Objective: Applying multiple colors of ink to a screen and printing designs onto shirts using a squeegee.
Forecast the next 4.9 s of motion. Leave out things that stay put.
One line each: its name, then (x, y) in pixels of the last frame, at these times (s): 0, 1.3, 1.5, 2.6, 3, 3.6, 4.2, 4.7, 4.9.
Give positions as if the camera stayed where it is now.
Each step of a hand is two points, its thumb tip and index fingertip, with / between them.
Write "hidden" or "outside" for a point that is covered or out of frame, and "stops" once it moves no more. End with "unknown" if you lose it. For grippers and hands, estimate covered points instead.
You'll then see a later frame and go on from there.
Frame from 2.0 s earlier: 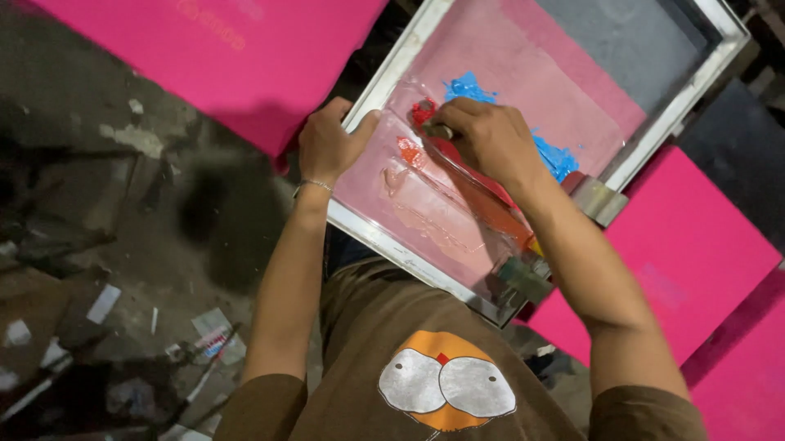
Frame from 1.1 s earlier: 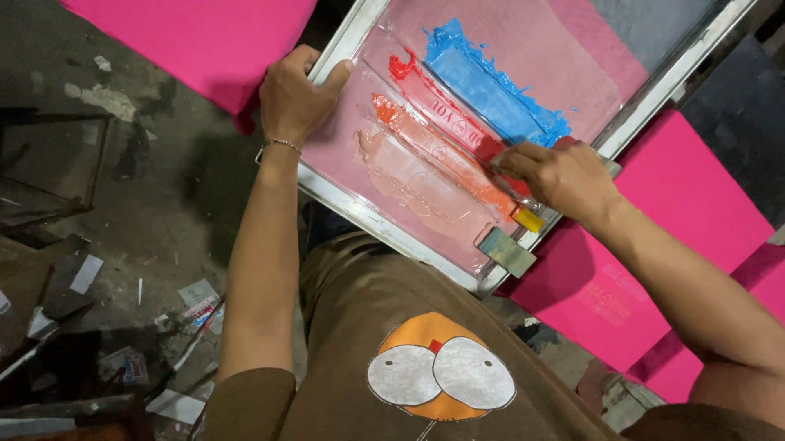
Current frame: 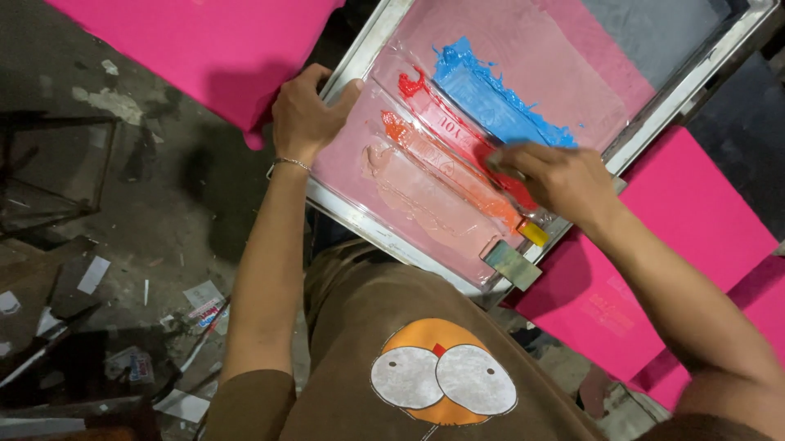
metal screen printing frame: (515, 104) (508, 106) (506, 108) (509, 105) (502, 116) (506, 126) (508, 127) (506, 134) (510, 127)
narrow tan squeegee: (508, 167) (580, 223) stops
small yellow squeegee: (532, 232) (532, 232) (532, 232) (448, 158) (403, 130) (472, 189) (416, 144) (499, 209) (479, 198)
left hand: (358, 85)/(336, 94) (362, 84)/(339, 85) (363, 81)/(340, 85) (357, 76)/(338, 65) (356, 85)/(340, 74) (358, 86)/(328, 86) (358, 87)/(327, 84) stops
right hand: (515, 163)/(498, 160) (559, 221)/(588, 223) (562, 219)/(595, 225) (450, 157)/(464, 143) (398, 126)/(395, 134) (482, 189)/(477, 189) (426, 142)/(422, 144) (508, 207)/(499, 206) (477, 199)/(477, 197)

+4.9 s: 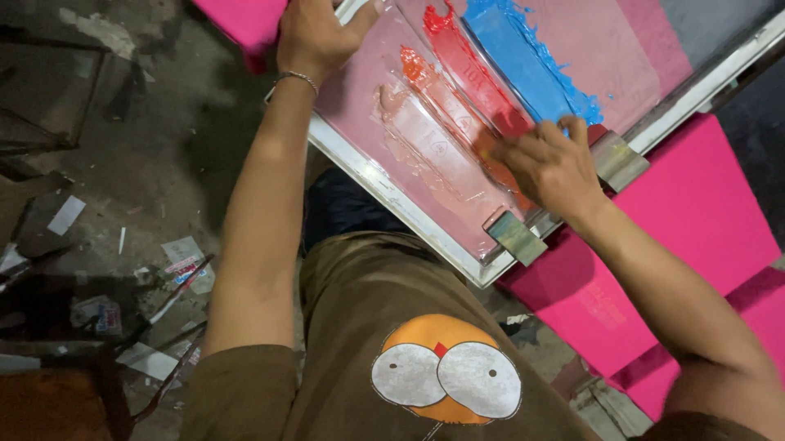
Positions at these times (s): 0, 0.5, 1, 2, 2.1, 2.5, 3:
metal screen printing frame: (534, 80) (531, 87) (529, 87) (526, 89) (523, 91) (527, 74) (518, 73)
small yellow squeegee: (491, 153) (441, 106) (510, 173) (512, 174) (522, 178) (546, 205) (554, 209)
left hand: (377, 5)/outside (376, 10)/(337, 16) unknown
right hand: (490, 150)/(490, 148) (454, 98)/(452, 104) (526, 162)/(509, 156) (526, 166)/(517, 166) (522, 176)/(527, 169) (547, 217)/(558, 209) (551, 224)/(576, 230)

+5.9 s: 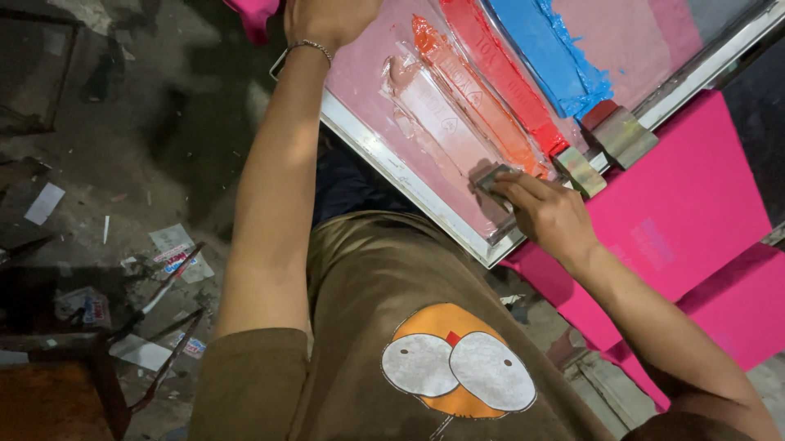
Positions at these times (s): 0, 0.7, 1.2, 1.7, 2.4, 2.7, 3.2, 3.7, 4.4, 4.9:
metal screen printing frame: hidden hidden (545, 59) (575, 25) (561, 19) (558, 26) (562, 24) (548, 45) (585, 22) (673, 105)
gray-green squeegee: (497, 180) (442, 122) (511, 188) (518, 204) (516, 212) (520, 214) (516, 208) (518, 219) (531, 226) (554, 226)
right hand: (527, 196)/(494, 186) (478, 132)/(455, 126) (514, 194)/(512, 181) (526, 207)/(532, 206) (526, 216)/(528, 214) (524, 212)/(534, 212) (520, 208)/(529, 208) (526, 220)/(531, 216) (559, 235)/(541, 227) (581, 237)/(576, 213)

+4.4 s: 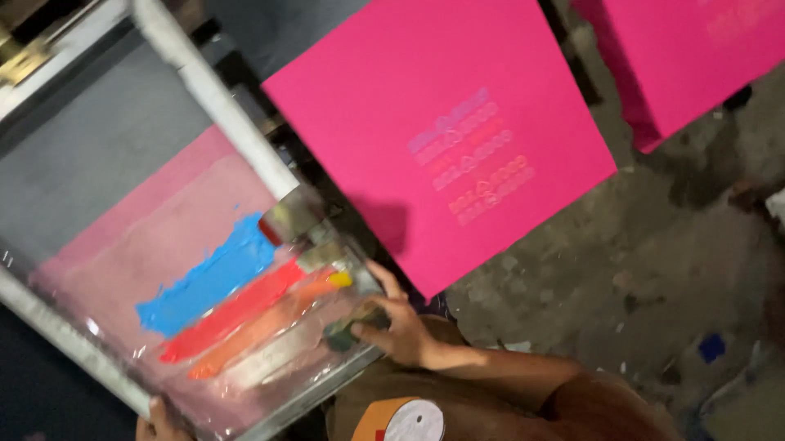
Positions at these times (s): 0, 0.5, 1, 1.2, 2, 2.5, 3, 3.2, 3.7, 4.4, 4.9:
metal screen printing frame: (178, 251) (235, 208) (192, 245) (186, 252) (173, 297) (177, 307) (170, 332) (166, 337) (192, 316) (187, 333) (188, 331)
gray-green squeegee: (355, 327) (346, 325) (353, 329) (365, 295) (396, 282) (288, 330) (249, 361) (249, 364) (295, 329) (262, 355) (329, 317)
right hand: (355, 328)/(357, 319) (360, 313)/(352, 279) (352, 329)/(354, 323) (352, 316)/(350, 307) (364, 330)/(372, 287) outside/(217, 377) (206, 422)/(202, 436) (202, 426)/outside (253, 381)/(253, 401) (218, 406)/(218, 426) (295, 375)/(285, 390)

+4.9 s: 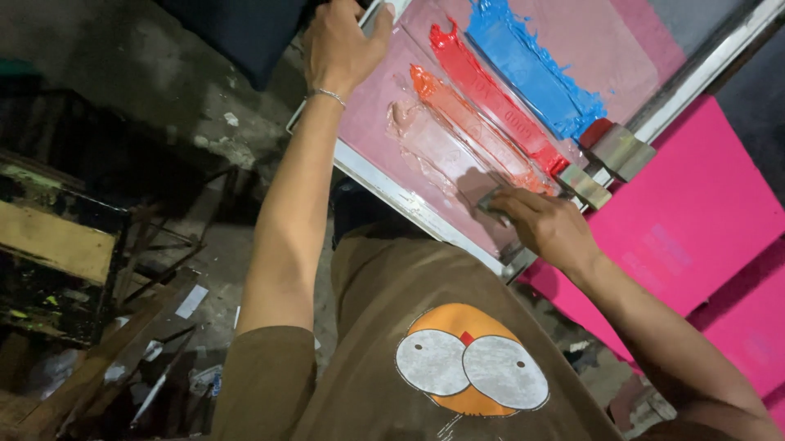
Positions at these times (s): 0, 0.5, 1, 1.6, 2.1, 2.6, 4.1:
metal screen printing frame: (540, 86) (542, 86) (539, 86) (531, 88) (533, 73) (538, 68) hidden
small yellow squeegee: (554, 207) (554, 207) (554, 207) (554, 207) (555, 205) (546, 178) (520, 172)
gray-green squeegee: (495, 205) (437, 152) (508, 208) (534, 230) stops
left hand: (386, 10)/(362, 36) (387, 12)/(358, 36) (391, 8)/outside (403, 3)/outside outside (392, 1)/outside unknown
right hand: (513, 210)/(491, 204) (473, 152)/(446, 152) (526, 213)/(504, 204) (539, 230)/(557, 232) (574, 217)/(586, 227) (549, 180)/(563, 181) (528, 160)/(518, 160)

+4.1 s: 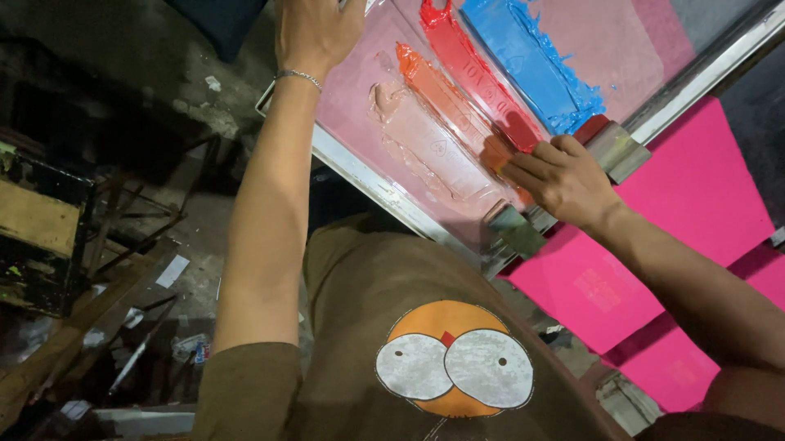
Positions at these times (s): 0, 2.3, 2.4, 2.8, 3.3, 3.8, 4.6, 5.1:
metal screen printing frame: hidden hidden (539, 77) (537, 73) (536, 61) (550, 54) (540, 46) (545, 51)
narrow tan squeegee: (575, 185) (575, 185) (575, 185) (575, 185) (575, 185) (576, 182) (464, 48) (549, 143)
small yellow squeegee: (508, 169) (511, 170) (518, 173) (544, 195) (543, 202) stops
right hand: (517, 159)/(507, 158) (526, 156)/(514, 157) (529, 166)/(524, 162) (556, 204)/(559, 193) (552, 207)/(568, 211) (581, 186)/(610, 194) (472, 51)/(462, 49) (572, 148)/(547, 142)

